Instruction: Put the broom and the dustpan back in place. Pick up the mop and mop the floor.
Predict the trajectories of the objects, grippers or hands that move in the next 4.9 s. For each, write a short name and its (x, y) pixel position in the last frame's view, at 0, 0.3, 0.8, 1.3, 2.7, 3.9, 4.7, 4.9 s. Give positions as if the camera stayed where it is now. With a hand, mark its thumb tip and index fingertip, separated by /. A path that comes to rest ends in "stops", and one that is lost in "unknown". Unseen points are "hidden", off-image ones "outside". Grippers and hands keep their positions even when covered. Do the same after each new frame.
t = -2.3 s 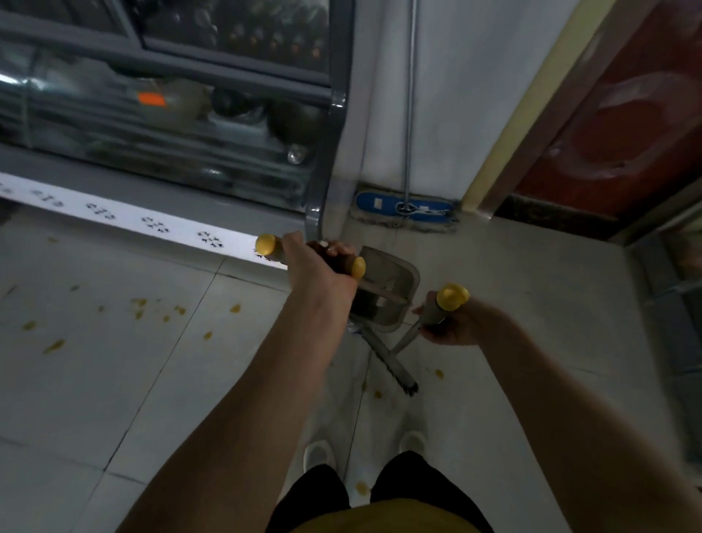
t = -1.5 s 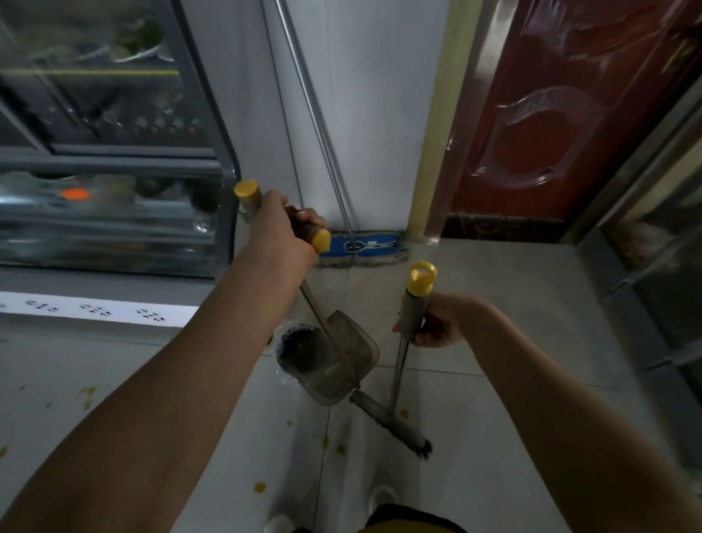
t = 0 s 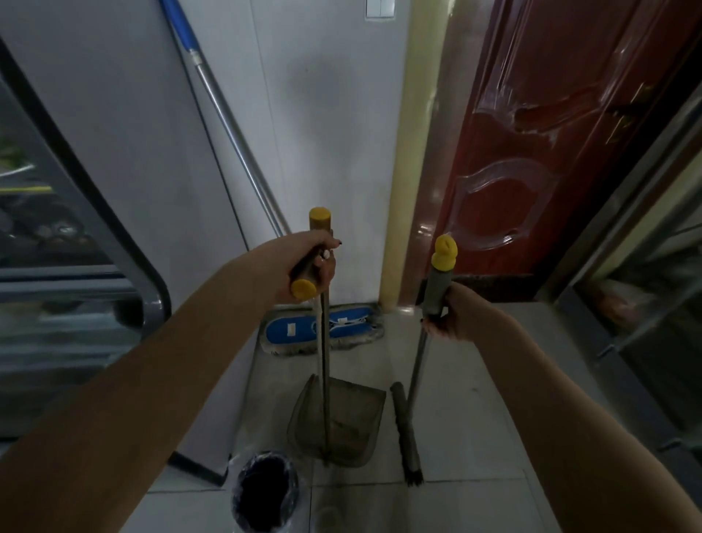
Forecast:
long-handled dustpan with yellow-tipped grip: (326, 390) (313, 354) (301, 327) (287, 345) (249, 377) (246, 375) (260, 374) (260, 374)
broom with yellow-tipped handle: (418, 368) (391, 313) (371, 280) (346, 280) (260, 305) (186, 311) stops
left hand: (340, 249)/(334, 250) (329, 231)/(323, 232) (297, 228)/(293, 230) (274, 262)/(267, 260) (188, 314)/(188, 306) (176, 303)/(171, 295) (220, 155)/(211, 139) (262, 127)/(255, 112)
right hand: (429, 289)/(421, 304) (404, 256)/(395, 271) (363, 246)/(362, 258) (331, 245)/(332, 257) (237, 291)/(234, 295) (205, 293)/(215, 301) (259, 162)/(264, 167) (293, 128)/(298, 133)

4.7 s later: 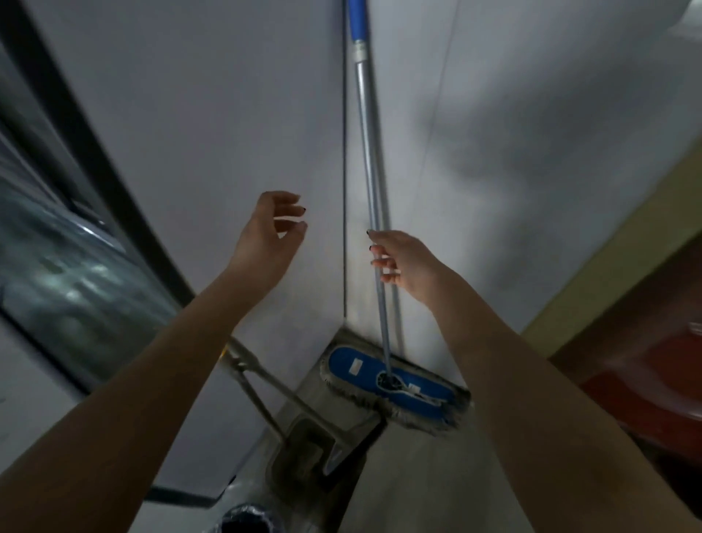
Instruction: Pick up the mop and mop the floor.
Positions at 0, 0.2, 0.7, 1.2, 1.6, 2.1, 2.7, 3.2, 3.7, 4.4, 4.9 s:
blue flat mop: (373, 209) (373, 209) (373, 209) (373, 209) (372, 157) (378, 160) (397, 180) (442, 154) (555, 156) outside outside
left hand: (303, 222)/(298, 197) (380, 201)/(377, 176) (476, 140)/(473, 119) (382, 113)/(380, 100) (363, 124)/(350, 123) (372, 131)/(383, 140) (400, 156)/(411, 171) (448, 120)/(455, 144) (560, 81)/(568, 115) outside outside
right hand: (364, 234)/(370, 242) (436, 206)/(441, 214) (539, 142)/(535, 151) (424, 101)/(425, 108) (373, 105)/(370, 115) (368, 90)/(361, 107) (390, 94)/(396, 123) (462, 27)/(457, 78) outside/(603, 22) outside unknown

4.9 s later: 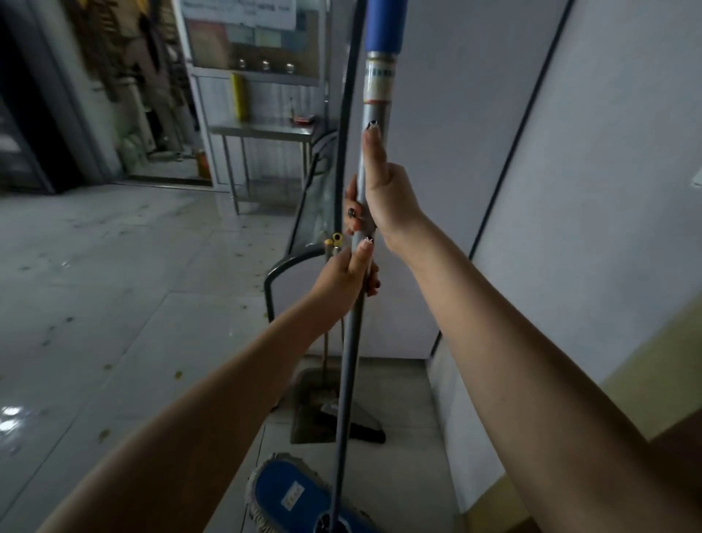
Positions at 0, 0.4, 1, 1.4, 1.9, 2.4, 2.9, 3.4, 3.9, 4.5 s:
blue flat mop: (354, 319) (225, 339) outside outside outside outside outside outside outside outside
left hand: (368, 236)/(376, 269) (215, 243)/(237, 288) outside outside outside outside outside outside outside outside
right hand: (360, 129)/(352, 195) (152, 123)/(169, 209) outside outside outside outside outside outside outside outside

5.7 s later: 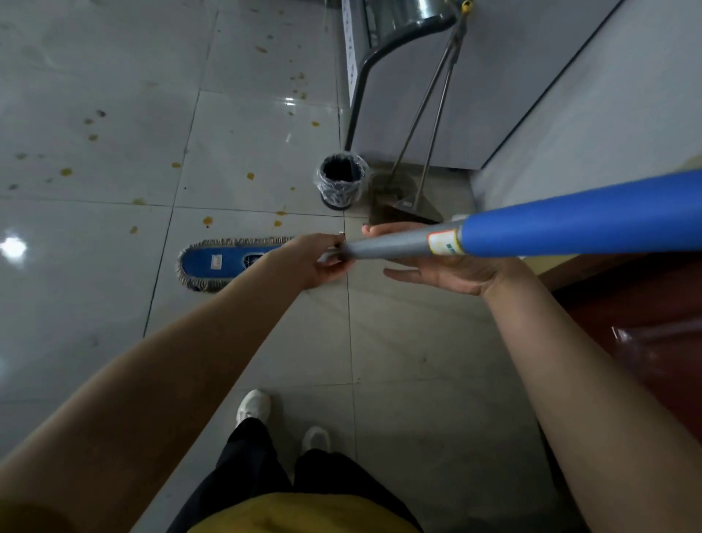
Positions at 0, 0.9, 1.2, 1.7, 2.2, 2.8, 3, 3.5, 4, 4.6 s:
blue flat mop: (340, 252) (339, 297) (334, 300) (326, 312) (296, 294) (228, 174) (214, 146) (220, 143) (242, 194) (239, 227)
left hand: (349, 242)/(345, 245) (340, 281)/(341, 289) (340, 288)/(349, 297) (335, 292)/(340, 303) (310, 278)/(307, 289) (246, 174)/(238, 176) (231, 145)/(223, 146) (236, 140)/(233, 152) (262, 190)/(258, 203) (261, 225)/(253, 227)
right hand: (417, 248)/(371, 239) (352, 302)/(351, 316) (342, 306)/(340, 322) (330, 325)/(345, 343) (290, 302)/(299, 315) (218, 169)/(215, 175) (202, 138)/(198, 142) (208, 137)/(204, 144) (232, 191)/(229, 198) (230, 230)/(225, 242)

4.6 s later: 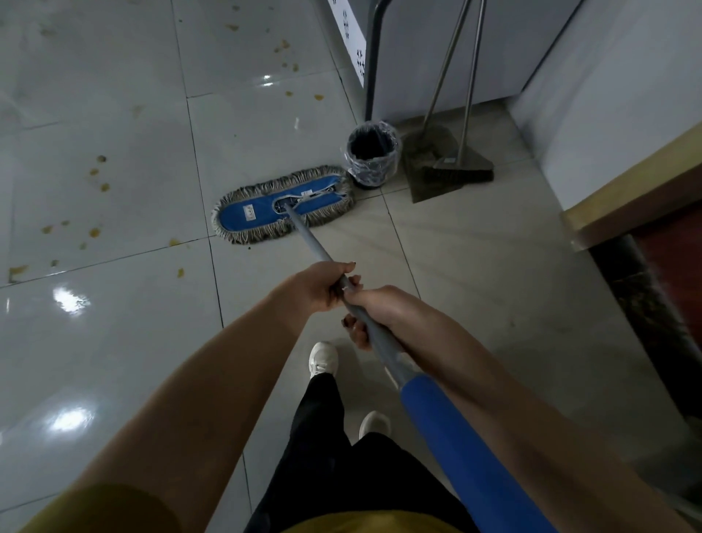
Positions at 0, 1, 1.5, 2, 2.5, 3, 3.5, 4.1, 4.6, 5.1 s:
blue flat mop: (343, 284) (250, 122) (234, 51) outside outside outside outside outside outside outside
left hand: (358, 268)/(353, 274) (267, 111)/(267, 130) (251, 44)/(249, 61) outside outside outside outside outside outside outside
right hand: (342, 297)/(346, 316) (240, 115)/(234, 121) (226, 46)/(220, 47) outside outside outside outside outside outside outside

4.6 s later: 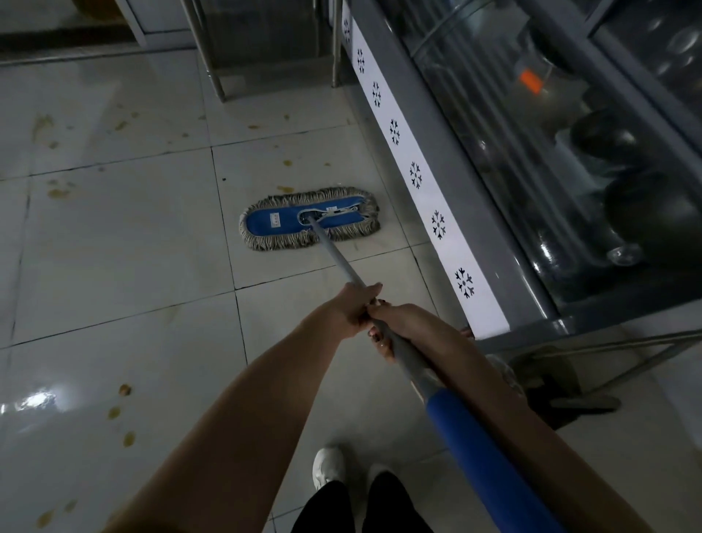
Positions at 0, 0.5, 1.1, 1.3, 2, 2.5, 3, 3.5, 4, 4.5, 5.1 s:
blue flat mop: (369, 298) (353, 205) (321, 113) (303, 76) outside outside outside (298, 19) (333, 79) (334, 67) (320, 28)
left hand: (383, 286)/(374, 292) (366, 198)/(358, 204) (334, 110)/(328, 115) (316, 75)/(310, 84) outside/(297, 1) outside (302, 6)/(299, 3) (311, 32)/(304, 24) (348, 91)/(343, 88) (349, 81)/(343, 77) (330, 29)/(329, 51)
right hand: (365, 312)/(370, 331) (352, 211)/(355, 223) (320, 111)/(319, 118) (299, 69)/(298, 75) outside outside outside (295, 15)/(296, 18) (330, 71)/(330, 80) (330, 61)/(331, 65) (305, 17)/(313, 14)

